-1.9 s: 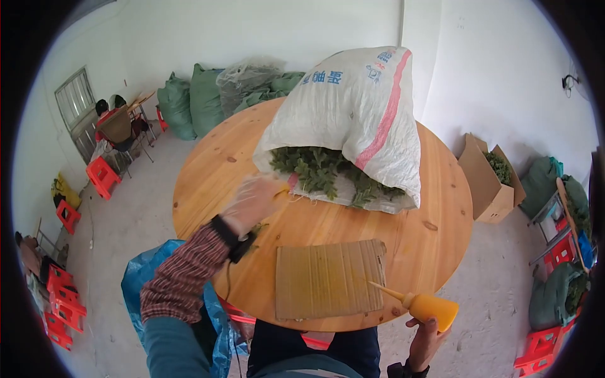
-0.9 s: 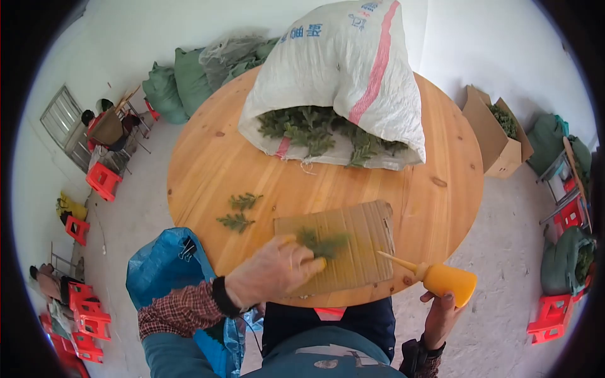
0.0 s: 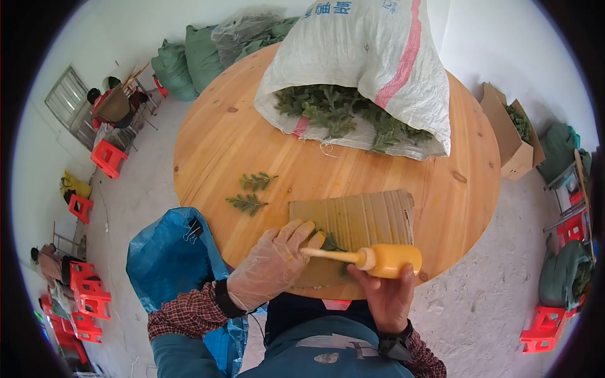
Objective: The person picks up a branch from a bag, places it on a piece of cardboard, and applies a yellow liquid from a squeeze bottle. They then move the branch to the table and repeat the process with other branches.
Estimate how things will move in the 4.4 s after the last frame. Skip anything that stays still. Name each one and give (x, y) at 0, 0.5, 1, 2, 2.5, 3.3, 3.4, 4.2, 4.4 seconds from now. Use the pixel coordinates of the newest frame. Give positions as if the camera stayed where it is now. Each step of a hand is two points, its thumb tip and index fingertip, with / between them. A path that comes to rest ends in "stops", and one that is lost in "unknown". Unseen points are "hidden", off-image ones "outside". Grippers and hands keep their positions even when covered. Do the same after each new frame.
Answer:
yellow squeeze bottle: (388, 260) (388, 247) (363, 238) (407, 275) (397, 274) (398, 278) (401, 280) (411, 281) (420, 279)
green sprig: (350, 254) (342, 240) (355, 238) (377, 233) stops
left hand: (301, 258)/(317, 232) (295, 266)/(310, 243) (304, 266)/(317, 241) (302, 267)/(313, 245) stops
right hand: (413, 268)/(388, 249) (413, 259)/(389, 236) (384, 239)/(357, 226) (402, 293)/(418, 263) (384, 292)/(414, 262) (376, 297)/(415, 263) (377, 299)/(417, 264) (386, 299)/(426, 265) (397, 296)/(437, 264)

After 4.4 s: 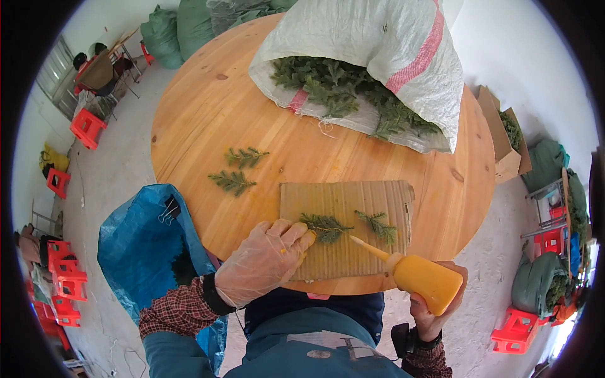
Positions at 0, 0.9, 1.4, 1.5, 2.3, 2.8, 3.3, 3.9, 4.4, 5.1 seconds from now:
yellow squeeze bottle: (424, 280) (473, 277) (478, 287) (478, 287) (462, 279) (451, 290) (431, 298) (423, 294) (430, 302) (435, 316)
green sprig: (324, 227) (267, 178) (265, 170) stops
green sprig: (377, 226) (377, 226) (386, 234) (376, 240) (352, 245) (355, 256) (352, 248) (355, 248) (358, 248) (373, 255)
left hand: (294, 256)/(308, 235) (255, 197)/(263, 171) (370, 232)/(385, 217) (361, 230)/(374, 221) (322, 239)/(338, 224) (317, 272)/(337, 254) (319, 269)/(330, 246) (320, 270)/(328, 249) stops
right hand: (401, 297)/(441, 265) (476, 293)/(477, 266) (483, 300)/(484, 277) (484, 299)/(485, 277) (468, 293)/(468, 267) (460, 309)/(455, 273) (421, 317)/(439, 281) (407, 315)/(437, 276) (417, 319)/(443, 286) (425, 332)/(446, 302)

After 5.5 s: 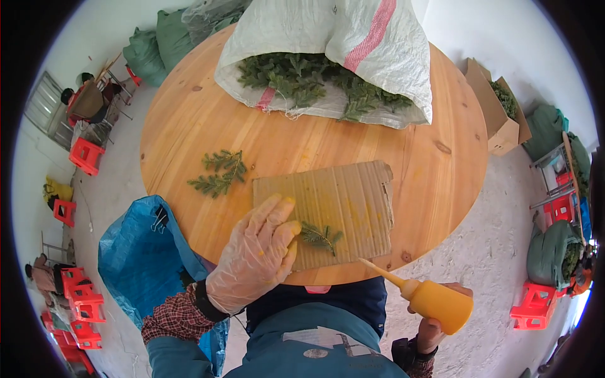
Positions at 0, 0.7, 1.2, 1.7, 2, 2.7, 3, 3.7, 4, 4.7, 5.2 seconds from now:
yellow squeeze bottle: (438, 304) (445, 276) (452, 272) (453, 277) (446, 281) (435, 273) (435, 274) (430, 274) (422, 276) (392, 274) (399, 285)
green sprig: hidden hidden (316, 91) (318, 217) (313, 222) (317, 226) (315, 225) (319, 217) stops
left hand: (290, 248)/(296, 223) (228, 143)/(228, 127) (302, 93)/(305, 88) (308, 229)/(306, 215) (277, 229)/(282, 207) (296, 231)/(307, 208) (289, 238)/(304, 218) (290, 235)/(300, 207) (295, 238)/(307, 219) stops
right hand: (427, 325)/(445, 287) (448, 296)/(452, 259) (457, 289)/(459, 260) (456, 297)/(458, 260) (449, 304)/(451, 262) (439, 295)/(443, 257) (439, 294)/(439, 255) (429, 296)/(439, 254) (412, 302)/(434, 258) (372, 297)/(411, 253) (370, 307)/(417, 268)

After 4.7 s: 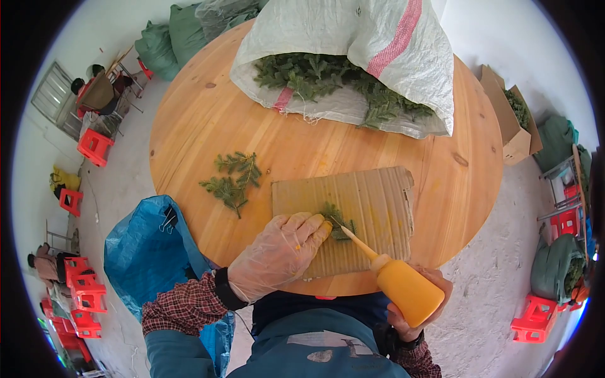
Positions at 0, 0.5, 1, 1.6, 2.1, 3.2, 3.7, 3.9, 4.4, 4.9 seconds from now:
yellow squeeze bottle: (407, 289) (412, 300) (427, 305) (424, 300) (429, 304) (455, 293) (466, 296) (466, 295) (449, 297) (432, 306)
green sprig: (337, 222) (338, 224) (340, 226) (338, 223) (338, 224) hidden hidden hidden (236, 171) (236, 171)
green sprig: hidden hidden hidden hidden hidden hidden (380, 112) (373, 129) (335, 242) (341, 238)
left hand: (309, 250)/(325, 225) (311, 249)/(325, 226) (313, 249)/(327, 226) (312, 249)/(324, 224) (314, 248)/(328, 227) (252, 157)/(255, 143) (374, 119)/(363, 113) (368, 128)/(355, 136) (306, 253)/(305, 237) (322, 265)/(330, 245)
right hand: (387, 312)/(427, 268) (383, 321)/(431, 284) (400, 326)/(441, 290) (406, 322)/(439, 282) (401, 323)/(444, 288) (453, 312)/(455, 283) (466, 316)/(468, 282) (468, 313)/(470, 284) (443, 320)/(456, 278) (416, 329)/(446, 288)

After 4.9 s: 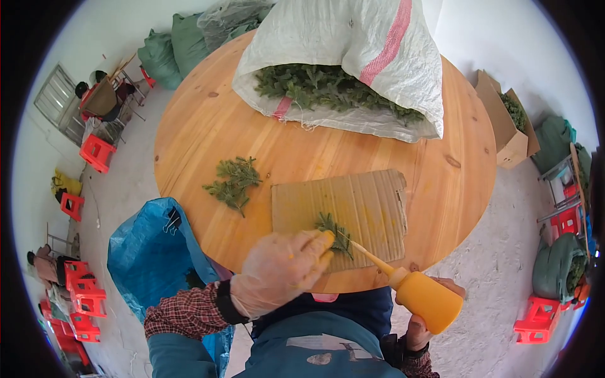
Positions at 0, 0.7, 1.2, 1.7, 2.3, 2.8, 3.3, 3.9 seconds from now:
yellow squeeze bottle: (426, 299) (405, 297) (404, 302) (402, 301) (416, 319) (441, 317) (444, 298) (450, 291)
green sprig: (336, 234) (335, 236) (334, 235) (334, 236) (337, 238) (253, 191) stops
left hand: (319, 261)/(326, 242) (312, 254)/(320, 229) (311, 255)/(319, 231) (311, 255)/(319, 232) (311, 255)/(318, 233) (320, 238)/(333, 212) (221, 173)/(224, 161) (284, 100)/(289, 92)
right hand: (410, 320)/(440, 282) (378, 317)/(425, 280) (377, 324)/(422, 286) (369, 322)/(421, 285) (382, 337)/(432, 303) (429, 336)/(450, 302) (438, 315)/(455, 284) (443, 301)/(460, 281)

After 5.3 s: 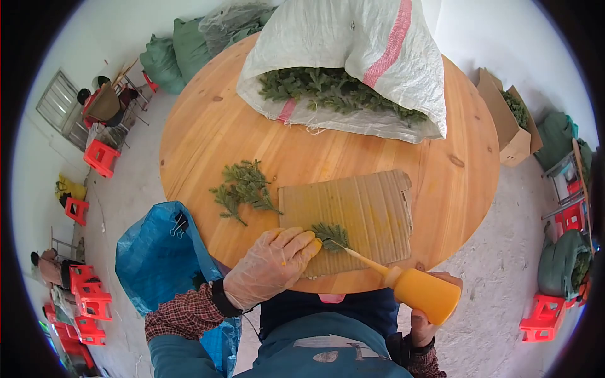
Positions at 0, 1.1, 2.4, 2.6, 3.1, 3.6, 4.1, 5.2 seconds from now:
yellow squeeze bottle: (423, 293) (417, 287) (450, 290) (447, 288) (456, 282) (456, 290) (448, 295) (399, 279)
green sprig: (330, 236) (331, 236) (269, 188) (248, 180) stops
green sprig: hidden hidden hidden hidden (275, 93) (290, 99) (333, 226) (334, 219)
left hand: (302, 262)/(314, 245) (301, 262)/(313, 245) (238, 194)/(247, 173) (219, 153)/(227, 140) (263, 100)/(261, 100) (266, 109)/(263, 108) (304, 224)/(309, 199) (311, 250)/(325, 231)
right hand: (410, 313)/(438, 275) (399, 306)/(435, 272) (443, 305)/(457, 278) (447, 304)/(455, 274) (452, 298)/(460, 273) (455, 306)/(463, 276) (443, 315)/(457, 278) (368, 299)/(417, 264)

